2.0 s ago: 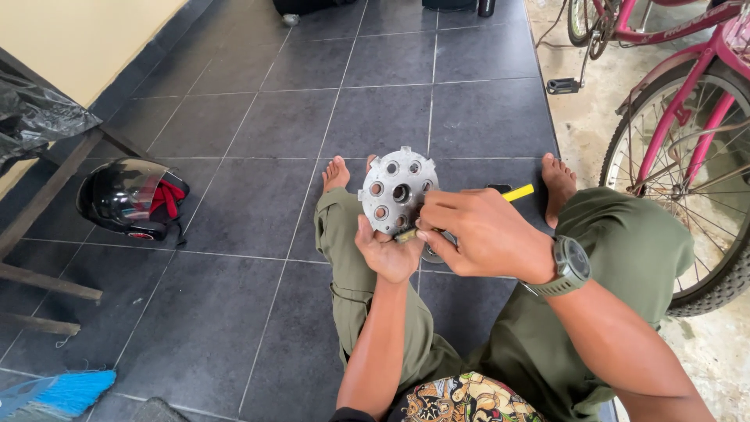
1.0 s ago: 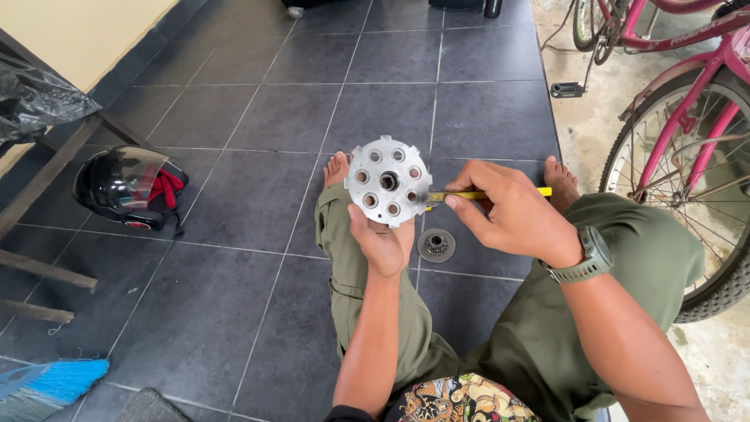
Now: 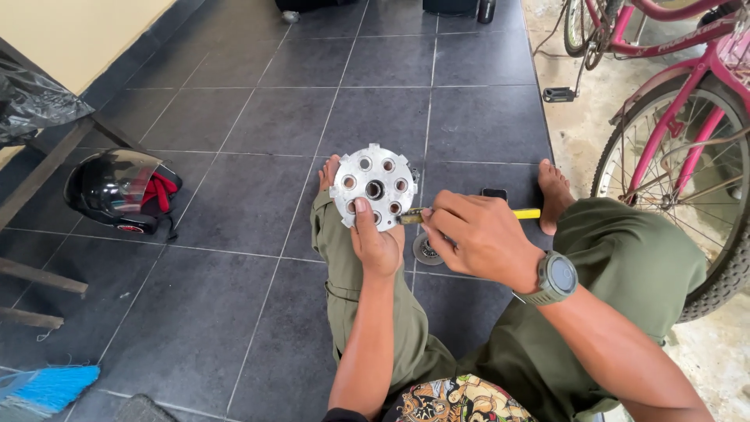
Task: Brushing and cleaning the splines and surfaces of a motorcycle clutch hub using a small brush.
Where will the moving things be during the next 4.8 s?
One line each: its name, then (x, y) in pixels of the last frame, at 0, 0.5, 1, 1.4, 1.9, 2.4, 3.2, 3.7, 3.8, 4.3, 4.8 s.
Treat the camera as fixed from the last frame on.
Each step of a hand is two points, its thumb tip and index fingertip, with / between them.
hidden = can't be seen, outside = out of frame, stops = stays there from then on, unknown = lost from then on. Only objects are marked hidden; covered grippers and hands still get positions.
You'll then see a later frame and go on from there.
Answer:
silver round clutch hub: (374, 188) (371, 191) (383, 189) (380, 195) (390, 194) stops
small yellow-handled wire brush: (470, 216) (470, 216) (470, 220) (478, 213) (486, 199) (482, 198) (483, 194) (474, 203) (484, 196) (491, 194) (482, 209)
left hand: (360, 195)/(363, 165) (345, 205)/(330, 166) (326, 216)/(342, 169) (325, 217)/(340, 167) (341, 217)/(354, 165) (345, 219)/(361, 163) (344, 220)/(360, 165) (337, 218)/(365, 166) (338, 220)/(363, 167) (336, 222)/(357, 168) (336, 221)/(354, 166)
right hand: (431, 215)/(445, 227) (428, 216)/(443, 227) (427, 220)/(443, 231) (431, 219)/(445, 231) (434, 221)/(452, 228) (433, 221)/(452, 228) (438, 217)/(455, 228) (438, 223)/(446, 236) (443, 219)/(452, 233) (446, 214)/(458, 225) (439, 221)/(452, 228)

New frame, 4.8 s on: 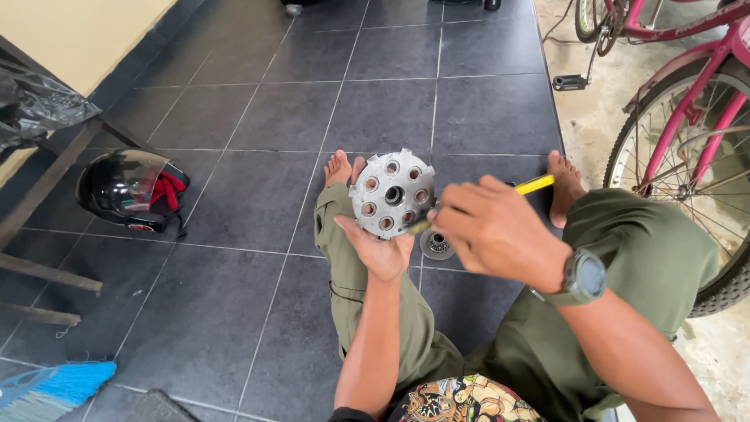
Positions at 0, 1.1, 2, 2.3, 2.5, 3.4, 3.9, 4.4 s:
small yellow-handled wire brush: (482, 205) (485, 205) (467, 216) (466, 217) (478, 199) (481, 196) (463, 212) (477, 198)
left hand: (336, 219)/(353, 164) (339, 227)/(351, 171) (332, 223)/(350, 166) (331, 223)/(351, 166) (328, 224)/(348, 166) (321, 218)/(344, 164) (323, 222)/(347, 165) (316, 220)/(338, 165)
right hand: (438, 218)/(452, 225) (436, 206)/(450, 220) (430, 218)/(441, 227) (430, 224)/(440, 230) (437, 212)/(446, 218) (433, 205)/(447, 214) (422, 217)/(439, 226) (431, 208)/(443, 214)

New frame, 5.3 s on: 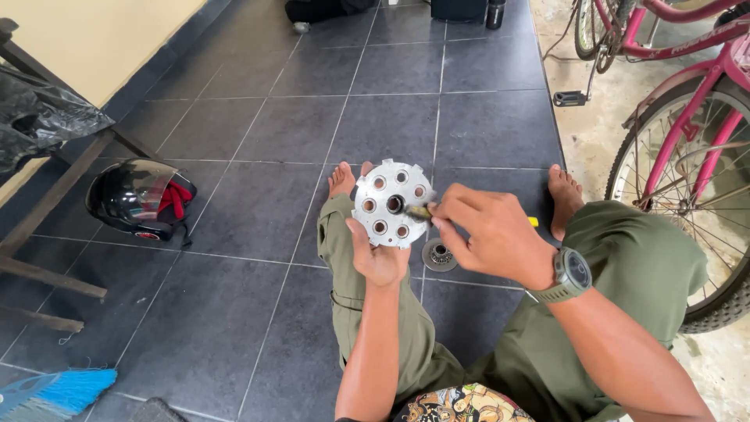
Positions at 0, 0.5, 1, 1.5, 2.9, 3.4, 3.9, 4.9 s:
silver round clutch hub: (394, 204) (388, 207) (391, 208) (393, 209) (399, 218) (383, 216) stops
small yellow-handled wire brush: (471, 216) (465, 227) (458, 226) (453, 224) (458, 227) (451, 229) (452, 232) (452, 235)
left hand: (345, 221)/(365, 175) (332, 222)/(355, 175) (339, 224)/(366, 179) (345, 223)/(373, 177) (348, 216)/(385, 172) (339, 222)/(364, 167) stops
right hand: (435, 220)/(441, 227) (424, 227)/(439, 239) (420, 236)/(434, 242) (417, 239)/(427, 243) (421, 241)/(429, 247) (417, 238)/(425, 246) stops

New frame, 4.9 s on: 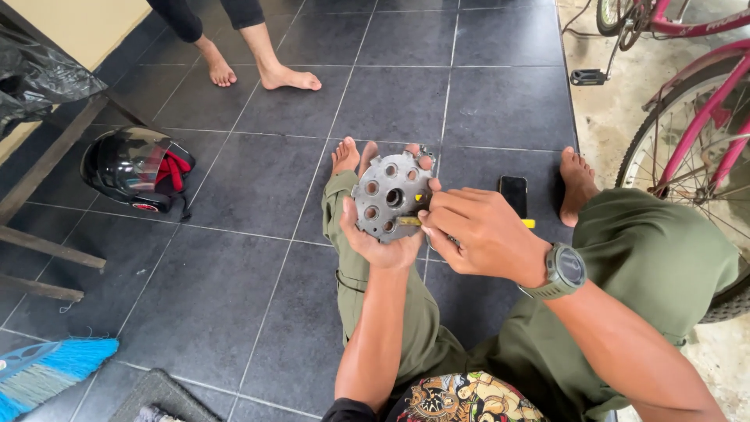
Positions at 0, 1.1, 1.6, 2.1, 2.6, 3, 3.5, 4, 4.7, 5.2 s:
silver round clutch hub: (393, 197) (400, 198) (407, 197) (398, 199) (411, 198) (400, 199) (403, 200) (396, 196) (401, 200) (394, 197)
small yellow-handled wire brush: (466, 223) (474, 225) (458, 229) (471, 221) (458, 220) (467, 217) (452, 218) (466, 204) (448, 220) (471, 218)
left hand: (345, 198)/(369, 145) (356, 194)/(379, 144) (357, 197)/(379, 144) (353, 197)/(376, 145) (362, 200)/(384, 145) (354, 201)/(374, 146) (356, 204)/(374, 148) (353, 204)/(370, 149) (349, 208)/(368, 150) (348, 202)/(366, 146)

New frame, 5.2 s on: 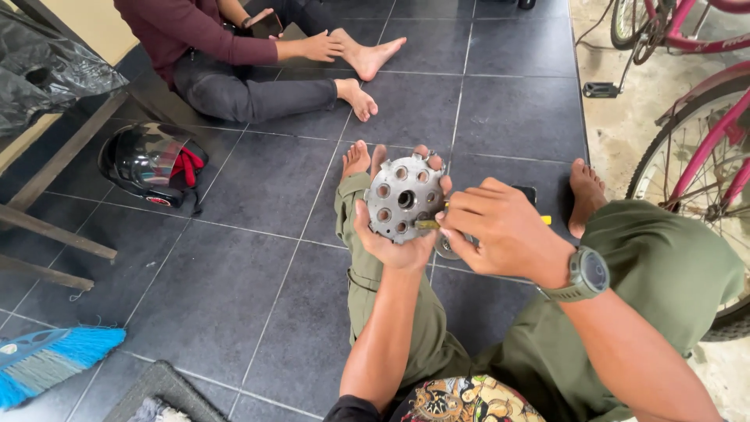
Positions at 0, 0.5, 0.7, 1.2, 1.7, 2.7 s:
silver round clutch hub: (405, 199) (417, 202) (409, 201) (404, 201) (393, 206) (384, 210)
small yellow-handled wire brush: (483, 223) (467, 229) (480, 227) (482, 223) (464, 240) (462, 242)
left hand: (360, 203)/(380, 149) (369, 203)/(388, 149) (360, 204)/(381, 151) (356, 209)/(371, 153) (347, 215)/(363, 156) (337, 234)/(344, 167)
right hand: (435, 229)/(453, 235) (425, 234)/(441, 242) (433, 234)/(451, 241) (435, 226)/(452, 236) (431, 229)/(443, 243) (430, 234)/(441, 245)

